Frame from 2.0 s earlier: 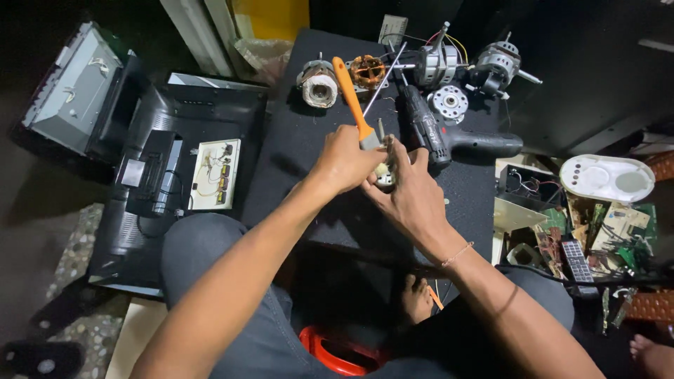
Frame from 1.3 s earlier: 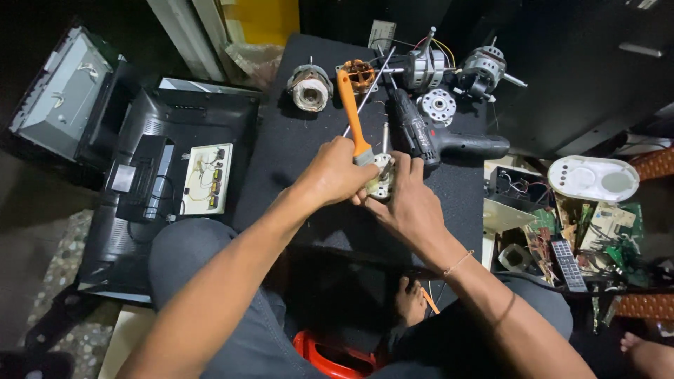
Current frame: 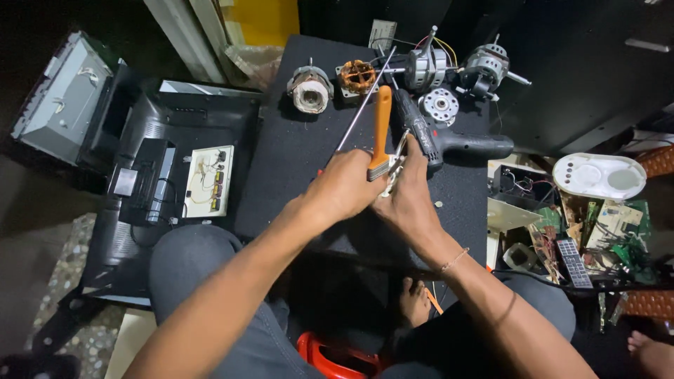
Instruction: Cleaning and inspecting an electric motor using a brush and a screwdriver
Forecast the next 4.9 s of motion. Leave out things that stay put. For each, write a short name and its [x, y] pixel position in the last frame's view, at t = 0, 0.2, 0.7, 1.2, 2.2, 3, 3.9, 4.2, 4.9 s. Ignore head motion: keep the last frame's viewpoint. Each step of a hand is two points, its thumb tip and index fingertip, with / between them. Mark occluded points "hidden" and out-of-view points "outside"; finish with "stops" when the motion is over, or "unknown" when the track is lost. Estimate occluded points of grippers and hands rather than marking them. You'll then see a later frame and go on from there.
orange-handled paintbrush: [380, 142] [376, 144] [388, 187] [393, 195] [384, 182] [355, 131] [382, 175] [391, 178] [374, 167]
silver electric motor with shaft: [390, 179] [387, 176] [388, 168] [390, 169] [383, 172] [385, 171] [375, 169] [379, 179] [376, 176]
left hand: [384, 175]/[369, 175] [374, 171]/[369, 153] [374, 194]/[384, 190] [372, 180]/[375, 180] [369, 161]/[373, 169] [372, 148]/[358, 154] [365, 175]/[367, 169] [373, 174]/[377, 170] [345, 183]/[344, 174]
right hand: [371, 191]/[410, 135] [363, 193]/[410, 135] [369, 194]/[408, 137] [372, 193]/[411, 133] [365, 197]/[394, 137] [353, 193]/[391, 150] [353, 191]/[378, 145] [353, 192]/[376, 146] [355, 198]/[382, 147]

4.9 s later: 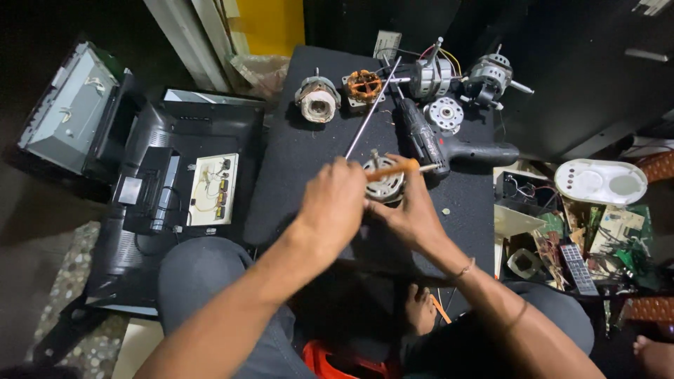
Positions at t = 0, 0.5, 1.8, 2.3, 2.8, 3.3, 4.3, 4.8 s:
orange-handled paintbrush: [381, 173] [380, 166] [402, 159] [405, 143] [385, 134] [386, 140] [384, 137] [400, 140]
silver electric motor with shaft: [383, 182] [391, 193] [381, 200] [379, 198] [384, 192] [401, 199] [399, 208] [401, 207]
left hand: [353, 189]/[352, 180] [378, 177]/[383, 175] [392, 189]/[397, 183] [399, 185]/[398, 161] [373, 160]/[376, 148] [385, 174]/[369, 168] [389, 173]/[374, 169] [389, 162]/[380, 159]
right hand: [363, 204]/[389, 153] [379, 222]/[383, 169] [388, 223]/[379, 170] [390, 220]/[386, 179] [398, 219]/[381, 152] [412, 224]/[396, 149] [415, 225]/[392, 160] [429, 227]/[404, 144]

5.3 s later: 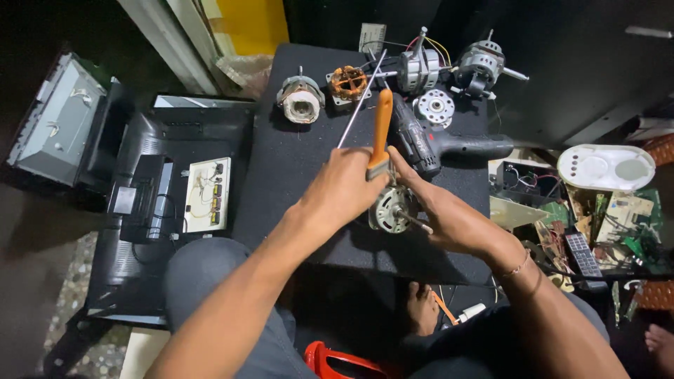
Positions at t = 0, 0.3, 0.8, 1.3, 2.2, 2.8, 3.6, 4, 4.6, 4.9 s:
orange-handled paintbrush: [380, 144] [374, 139] [377, 135] [356, 133] [383, 154] [369, 140] [361, 154] [342, 147] [355, 157] [324, 130]
silver electric motor with shaft: [391, 208] [390, 204] [387, 199] [384, 169] [376, 181] [375, 180] [372, 173] [372, 167] [367, 170] [364, 169]
left hand: [385, 181]/[376, 175] [382, 173]/[377, 158] [361, 156]/[362, 142] [380, 153]/[362, 150] [365, 179]/[365, 169] [366, 184]/[358, 175] [358, 167]/[363, 160] [344, 171]/[346, 163] [352, 183]/[351, 174] [326, 158]/[320, 145]
right hand: [431, 229]/[390, 137] [420, 227]/[388, 137] [407, 225]/[394, 130] [367, 192]/[386, 148] [373, 201]/[374, 163] [374, 197]/[369, 155] [371, 186]/[378, 141] [377, 191]/[375, 138] [342, 201]/[370, 123] [346, 197]/[369, 139]

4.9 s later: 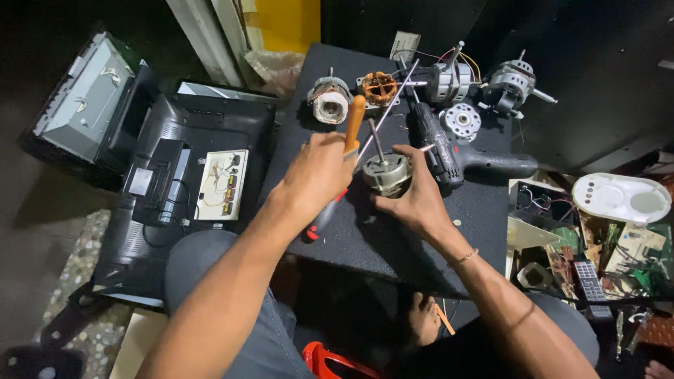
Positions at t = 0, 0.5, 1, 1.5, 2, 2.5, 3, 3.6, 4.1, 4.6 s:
orange-handled paintbrush: [353, 133] [377, 159] [389, 166] [417, 162] [421, 158] [418, 163] [409, 159] [436, 208] [419, 191] [409, 164]
silver electric motor with shaft: [388, 175] [398, 187] [405, 193] [412, 202] [402, 205] [400, 206] [402, 201] [413, 193] [410, 190] [407, 191]
left hand: [352, 160]/[347, 147] [362, 173]/[359, 163] [386, 187]/[386, 178] [407, 183]/[399, 176] [400, 186]/[402, 178] [397, 179]/[399, 176] [392, 180]/[390, 175] [406, 193]/[410, 195] [383, 184]/[386, 185] [382, 175]/[382, 171]
right hand: [367, 200]/[395, 146] [383, 214]/[408, 161] [387, 224]/[406, 167] [403, 230]/[414, 173] [404, 230]/[400, 181] [406, 232]/[392, 180] [409, 230]/[400, 164] [400, 222]/[413, 159] [397, 220]/[416, 158] [391, 222]/[412, 171]

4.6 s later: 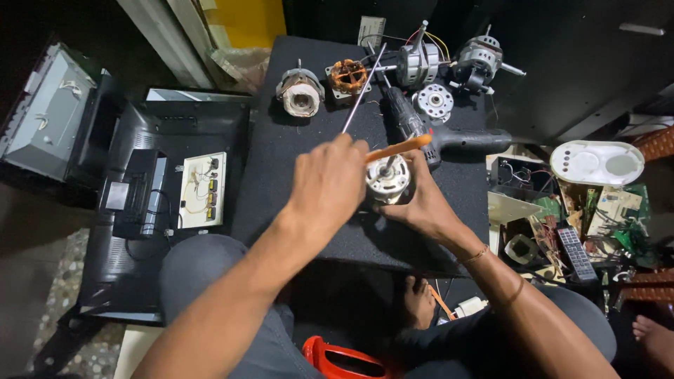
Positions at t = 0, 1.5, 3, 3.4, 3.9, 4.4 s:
orange-handled paintbrush: [385, 152] [414, 170] [354, 156] [365, 143] [358, 126] [369, 129]
silver electric motor with shaft: [388, 179] [385, 172] [374, 180] [380, 184] [394, 169] [399, 168]
left hand: [359, 165]/[359, 161] [378, 185]/[382, 181] [356, 160]/[382, 149] [379, 150]/[381, 150] [366, 135]/[363, 135] [375, 144]/[371, 147]
right hand: [374, 211]/[390, 159] [370, 198]/[391, 157] [390, 201]/[405, 185] [363, 213]/[387, 155] [383, 180]/[412, 147] [388, 188]/[404, 148]

